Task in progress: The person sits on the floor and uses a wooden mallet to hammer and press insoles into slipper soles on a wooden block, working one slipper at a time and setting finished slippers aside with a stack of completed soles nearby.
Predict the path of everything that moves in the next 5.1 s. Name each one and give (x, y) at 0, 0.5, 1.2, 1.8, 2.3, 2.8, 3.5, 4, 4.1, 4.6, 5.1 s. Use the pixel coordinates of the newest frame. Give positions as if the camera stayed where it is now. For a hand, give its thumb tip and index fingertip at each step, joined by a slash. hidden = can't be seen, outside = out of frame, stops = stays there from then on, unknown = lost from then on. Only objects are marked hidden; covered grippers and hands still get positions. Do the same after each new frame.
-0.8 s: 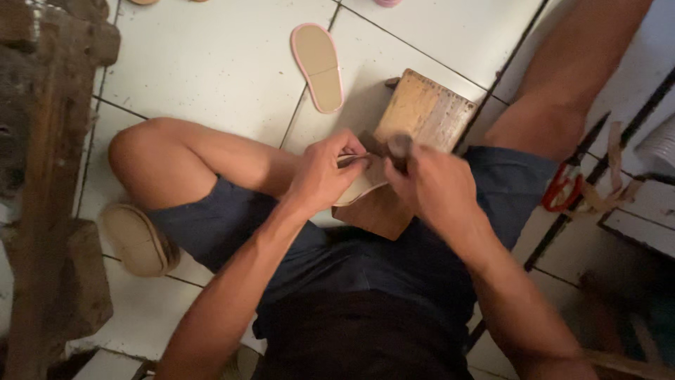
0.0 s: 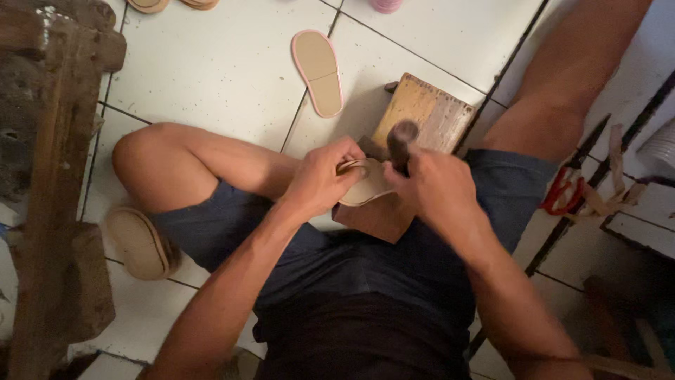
wooden-handled mallet: (401, 141) (401, 152) (405, 139) (397, 155) (403, 159) (407, 145) (406, 150) (406, 140) (401, 125) (391, 141) (388, 166)
beige slipper sole with pink trim: (366, 184) (366, 185) (375, 187) (375, 195) (374, 197) (372, 198) (356, 195) stops
right hand: (386, 166)/(408, 165) (386, 172)/(411, 173) (391, 172)/(411, 166) (386, 172)/(408, 172) (391, 175)/(417, 180) (393, 172)/(416, 165) (393, 172)/(418, 176) (393, 169)/(411, 162) (389, 160)/(410, 159) (381, 166)/(403, 162) (379, 181)/(402, 178)

